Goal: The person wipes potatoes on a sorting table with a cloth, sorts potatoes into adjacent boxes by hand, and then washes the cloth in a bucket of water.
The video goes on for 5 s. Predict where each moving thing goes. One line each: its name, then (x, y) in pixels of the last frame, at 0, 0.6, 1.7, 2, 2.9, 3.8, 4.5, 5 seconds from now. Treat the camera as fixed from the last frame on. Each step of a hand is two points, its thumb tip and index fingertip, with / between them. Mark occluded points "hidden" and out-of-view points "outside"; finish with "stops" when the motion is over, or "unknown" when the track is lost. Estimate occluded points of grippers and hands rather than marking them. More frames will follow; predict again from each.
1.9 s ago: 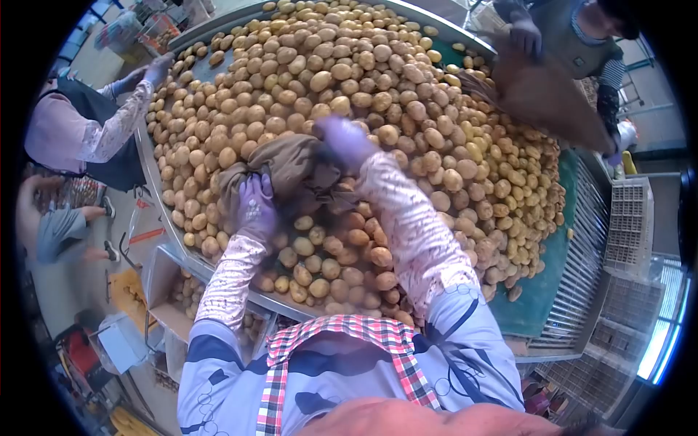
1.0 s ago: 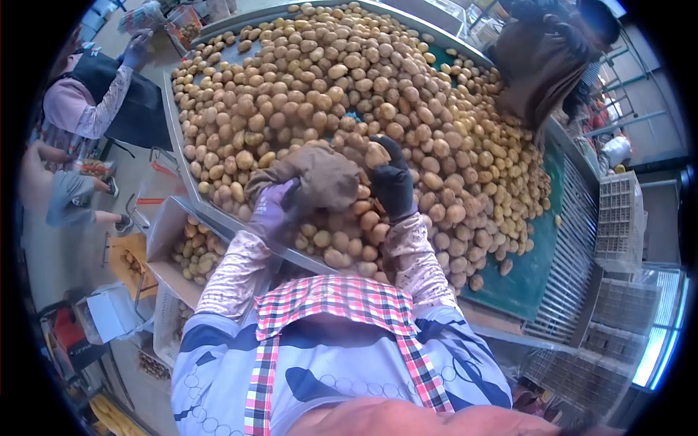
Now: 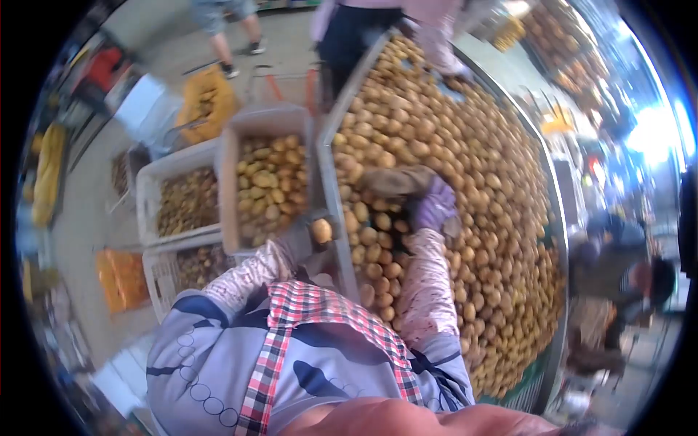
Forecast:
brown wiping cloth: (401, 183) (388, 221) (379, 235) (381, 229) (468, 224) (429, 289) (458, 226) (474, 204)
yellow-brown potato: (322, 230) (198, 197) (176, 118) hidden hidden hidden hidden hidden
left hand: (327, 215)/(334, 225) (193, 206)/(195, 187) (207, 139)/(211, 131) (300, 197)/(309, 187) (442, 221)/(457, 212) (398, 278)/(419, 265) (426, 227)/(445, 206) (448, 212)/(464, 188)
right hand: (412, 197)/(437, 179) (392, 227)/(410, 220) (392, 259)/(405, 250) (387, 260)/(403, 252) (452, 238)/(474, 231) (431, 314)/(460, 298) (451, 244)/(462, 233) (461, 223)/(484, 209)

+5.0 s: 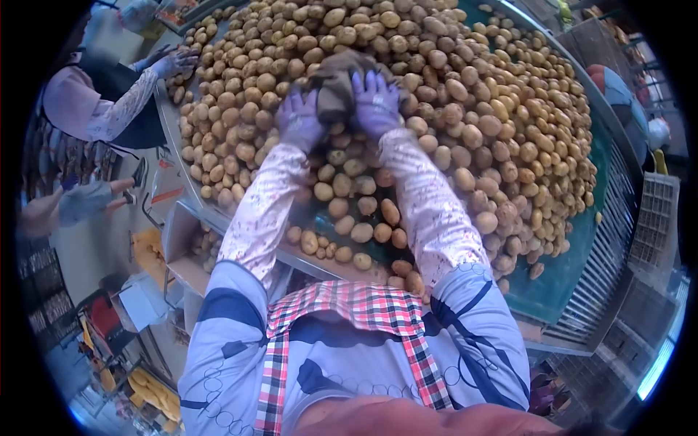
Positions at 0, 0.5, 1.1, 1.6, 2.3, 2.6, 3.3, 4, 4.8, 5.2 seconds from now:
brown wiping cloth: (340, 83) (342, 222) (327, 96) (341, 199) (339, 89) (338, 85) (497, 254) (365, 142) (362, 238) (364, 245)
left hand: (328, 120)/(311, 86) (332, 273)/(315, 229) (322, 129)/(299, 97) (319, 239)/(322, 211) (330, 123)/(309, 88) (322, 123)/(309, 95) (447, 283)/(468, 256) (339, 185)/(327, 157) (315, 246)/(319, 226) (317, 245)/(320, 228)
right hand: (356, 109)/(355, 73) (379, 256)/(373, 231) (344, 91)/(352, 56) (377, 224)/(368, 200) (360, 93)/(357, 69) (357, 95)/(358, 71) (519, 274)/(542, 255) (365, 133)/(368, 113) (382, 281)/(387, 267) (370, 290)/(378, 273)

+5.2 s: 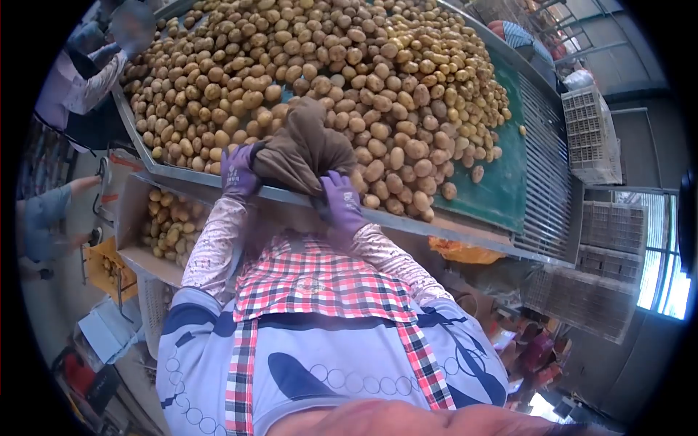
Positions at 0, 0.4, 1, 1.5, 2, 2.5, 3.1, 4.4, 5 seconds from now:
brown wiping cloth: (303, 150) (353, 146) (370, 153) (276, 60) (274, 68) (396, 127) (339, 79) (368, 159) (283, 42)
left hand: (261, 162)/(262, 143) (317, 173)/(313, 151) (331, 174)/(323, 151) (243, 79)/(230, 61) (243, 102)/(239, 88) (358, 146)/(355, 111) (337, 101)/(323, 71) (359, 202)/(352, 172) (279, 56)/(264, 32)
right hand: (319, 200)/(322, 178) (398, 155)/(401, 139) (393, 171)/(391, 158) (306, 57)/(300, 41) (303, 71)/(299, 57) (438, 146)/(442, 126) (359, 92)/(355, 77) (396, 191)/(390, 177) (298, 31)/(294, 17)

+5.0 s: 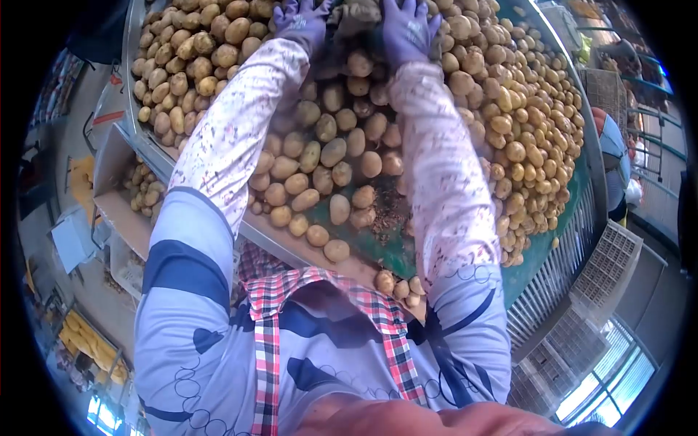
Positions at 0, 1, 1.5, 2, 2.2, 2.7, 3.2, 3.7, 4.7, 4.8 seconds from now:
brown wiping cloth: (356, 22) (494, 228) (372, 126) (390, 232) (435, 262) (381, 150) (380, 41) (378, 218) (390, 85) (360, 101)
left hand: (339, 41)/outside (484, 236)/(491, 226) (327, 111)/(325, 99) (354, 233)/(359, 194) (402, 271)/(417, 252) (313, 164)/(308, 124) (338, 46)/(336, 9) (295, 219)/(296, 179) (284, 165)/(259, 126) (290, 170)/(264, 130)
right hand: (385, 18)/outside (506, 231)/(520, 227) (423, 73)/(432, 52) (399, 256)/(411, 241) (451, 295)/(466, 279) (392, 157)/(407, 137) (402, 32)/(409, 12) (396, 246)/(402, 235) (343, 72)/(343, 60) (318, 135)/(318, 122)

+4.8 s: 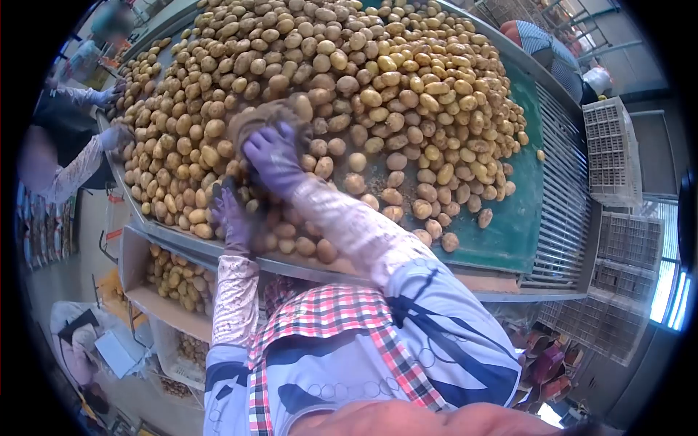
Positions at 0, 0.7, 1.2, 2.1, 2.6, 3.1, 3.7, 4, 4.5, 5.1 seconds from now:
brown wiping cloth: (267, 124) (294, 220) (242, 132) (293, 168) (360, 61) (240, 90) (316, 153) (375, 125) (269, 131) (380, 105)
left hand: (259, 202)/(228, 181) (270, 238)/(246, 219) (218, 149)/(198, 127) (244, 202)/(222, 182) (228, 235)/(210, 221) (236, 227)/(217, 221) stops
right hand: (252, 159)/(249, 150) (330, 237)/(330, 208) (229, 96)/(243, 57) (337, 126)/(335, 115) (362, 29)/(360, 19) (236, 85)/(240, 82) (380, 127)/(376, 118) (415, 96)/(421, 83) (261, 109)/(264, 105) (436, 68)/(447, 57)

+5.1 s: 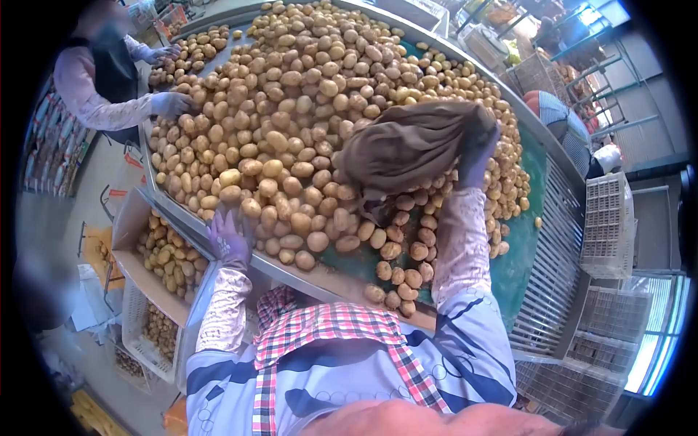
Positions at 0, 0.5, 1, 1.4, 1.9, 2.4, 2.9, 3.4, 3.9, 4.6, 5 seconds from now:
brown wiping cloth: (406, 147) (364, 158) (389, 215) (481, 188) (477, 173) (461, 184) (424, 216) (425, 154) (394, 130) (395, 210) (407, 172)
left hand: (245, 220)/(231, 211) (246, 218)/(232, 208) (383, 234)/(371, 194) (439, 161)/(437, 141) (472, 166)/(469, 132) (424, 195)/(423, 166) (375, 235)/(366, 215) (388, 114)/(385, 96) (381, 102)/(380, 89) (350, 254)/(353, 231) (354, 163)/(361, 145)
right hand: (461, 124)/(473, 116) (374, 117)/(374, 109) (425, 201)/(419, 186) (563, 173)/(560, 160) (483, 135)/(488, 124) (425, 166)/(443, 150) (405, 255)/(421, 233) (402, 130)/(418, 114) (402, 94)/(414, 87) (377, 259)/(383, 255) (380, 168)/(385, 162)

